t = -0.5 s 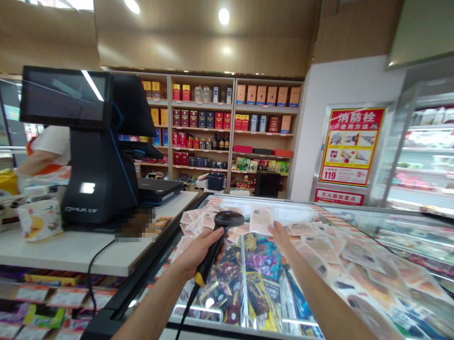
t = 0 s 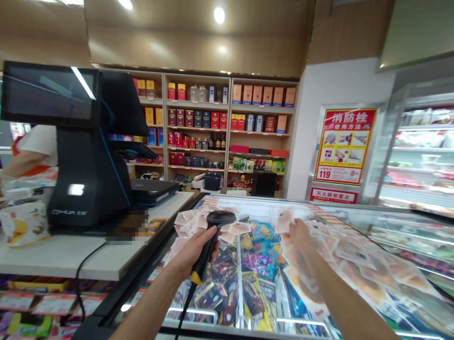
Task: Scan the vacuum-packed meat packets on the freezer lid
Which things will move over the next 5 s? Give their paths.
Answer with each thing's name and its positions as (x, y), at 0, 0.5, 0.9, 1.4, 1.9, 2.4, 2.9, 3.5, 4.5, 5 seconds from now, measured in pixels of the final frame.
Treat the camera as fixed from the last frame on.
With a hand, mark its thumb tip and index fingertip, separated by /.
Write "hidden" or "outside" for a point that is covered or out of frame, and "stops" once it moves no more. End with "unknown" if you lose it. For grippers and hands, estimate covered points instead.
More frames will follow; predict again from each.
black and yellow barcode scanner: (212, 238) (207, 241) (200, 244) (193, 247) (204, 249) (209, 249) (209, 248) (197, 250) (176, 253) (187, 255)
vacuum-packed meat packet: (285, 221) (300, 227) (297, 229) (297, 229) (297, 229) (297, 229) hidden hidden hidden hidden
vacuum-packed meat packet: (240, 228) (240, 228) (240, 228) (232, 227) (255, 227) (257, 226) (264, 231) (271, 235) stops
vacuum-packed meat packet: hidden hidden hidden hidden hidden hidden hidden hidden (223, 230) (243, 235)
left hand: (216, 228)/(216, 239) (211, 231)/(213, 244) (205, 233)/(208, 244) (196, 235)/(199, 247) (207, 237)/(209, 250) (213, 237)/(214, 252) (213, 236)/(216, 250) (202, 238)/(202, 250) (183, 241)/(185, 252) (193, 241)/(197, 251)
right hand: (296, 224)/(294, 223) (307, 228)/(310, 222) (250, 227)/(258, 231) (246, 225)/(245, 227) (266, 223)/(268, 224) (267, 224)/(269, 225) unknown

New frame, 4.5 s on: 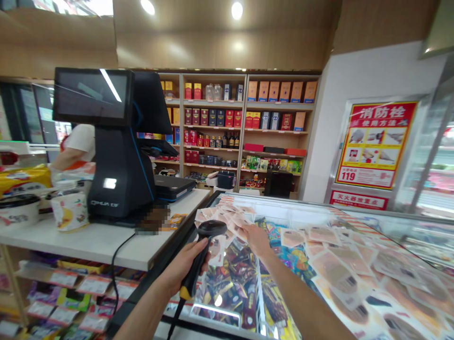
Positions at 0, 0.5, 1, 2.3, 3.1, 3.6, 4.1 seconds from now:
black and yellow barcode scanner: (203, 250) (215, 253) (217, 255) (204, 252) (202, 253) (194, 255) (218, 255)
vacuum-packed meat packet: (243, 230) (264, 236) hidden (292, 236) (306, 231) stops
vacuum-packed meat packet: hidden (246, 232) (246, 232) (246, 232) (246, 232) (245, 233) (272, 231)
left hand: (210, 239)/(211, 249) (221, 240)/(223, 249) (223, 242)/(223, 253) (211, 240)/(213, 250) (206, 241)/(208, 252) (201, 243)/(202, 252) (225, 243)/(227, 253)
right hand: (245, 230)/(243, 231) (269, 237)/(271, 237) unknown

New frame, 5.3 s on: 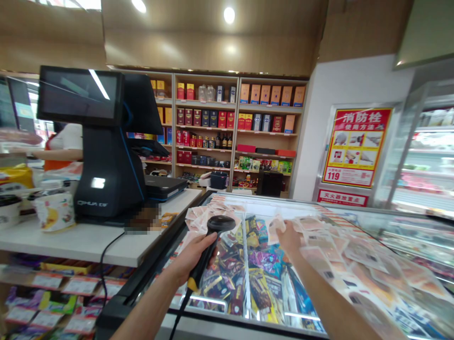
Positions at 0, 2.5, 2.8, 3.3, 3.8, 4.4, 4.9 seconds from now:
black and yellow barcode scanner: (211, 245) (205, 249) (208, 250) (210, 252) (203, 246) (175, 248) (135, 264)
vacuum-packed meat packet: (277, 229) (291, 226) (291, 226) (291, 226) hidden hidden hidden
vacuum-packed meat packet: hidden (257, 221) (261, 220) (262, 222) (271, 226) (275, 234) (275, 234)
left hand: (217, 233)/(219, 244) (211, 236)/(211, 249) (212, 238)/(214, 250) (214, 239)/(217, 251) (209, 233)/(211, 243) (182, 233)/(187, 241) (143, 250)/(145, 263)
right hand: (280, 228)/(284, 223) (267, 227)/(265, 226) (270, 226)/(269, 225) (271, 226)/(271, 226) (284, 229)/(281, 227) (243, 230)/(242, 230) (203, 247)/(208, 228)

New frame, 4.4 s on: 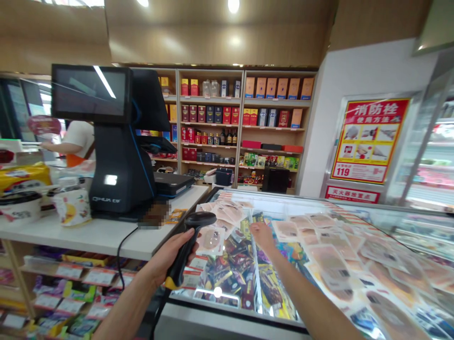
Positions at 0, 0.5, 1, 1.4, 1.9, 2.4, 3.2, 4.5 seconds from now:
black and yellow barcode scanner: (189, 244) (152, 258) (137, 264) (165, 256) (224, 245) (239, 245) (201, 247) (209, 242)
vacuum-packed meat packet: (211, 240) (211, 240) (211, 240) (213, 247) (266, 216) (277, 223) (288, 235) (290, 240)
left hand: (196, 229)/(201, 237) (159, 245)/(161, 257) (149, 249)/(148, 268) (173, 242)/(176, 256) (228, 233)/(230, 244) (245, 234)/(246, 247) (208, 233)/(207, 245) (213, 230)/(216, 241)
right hand: (253, 226)/(252, 226) (213, 242)/(218, 224) (218, 240)/(221, 237) (220, 239)/(223, 241) (273, 214)/(272, 220) (285, 221)/(283, 228) (291, 231)/(294, 227) (252, 232)/(253, 231)

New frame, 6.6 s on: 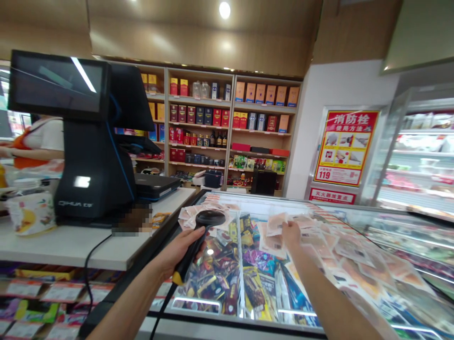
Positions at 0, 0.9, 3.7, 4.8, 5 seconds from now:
black and yellow barcode scanner: (199, 240) (157, 250) (213, 240) (180, 251) (179, 252)
vacuum-packed meat packet: hidden hidden (264, 221) (285, 231) (285, 231)
left hand: (206, 228)/(207, 239) (167, 235)/(166, 252) (219, 228)/(220, 239) (188, 237)/(188, 251) (188, 237)/(189, 250)
right hand: (283, 223)/(282, 222) (223, 230)/(222, 228) (272, 227)/(270, 228) (232, 232)/(236, 233) (223, 239)/(230, 233)

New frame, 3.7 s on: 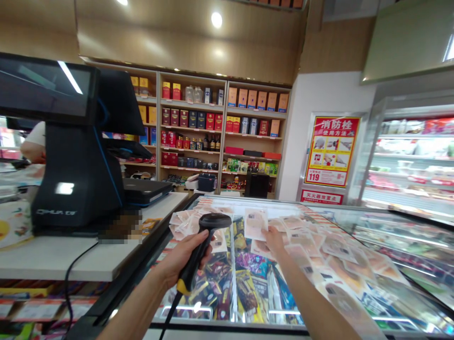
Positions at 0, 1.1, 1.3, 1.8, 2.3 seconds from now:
black and yellow barcode scanner: (204, 245) (170, 258) (168, 258) (198, 244) (236, 219)
vacuum-packed meat packet: (255, 224) (275, 232) (275, 232) hidden hidden
vacuum-packed meat packet: (219, 240) (219, 240) (209, 243) (247, 219) (270, 200)
left hand: (209, 231)/(211, 243) (179, 243)/(178, 257) (178, 243)/(179, 256) (204, 232)/(206, 242) (241, 210)/(241, 219)
right hand: (264, 230)/(262, 230) (225, 236)/(228, 237) (215, 243)/(222, 237) (254, 218)/(257, 223) (277, 206)/(280, 211)

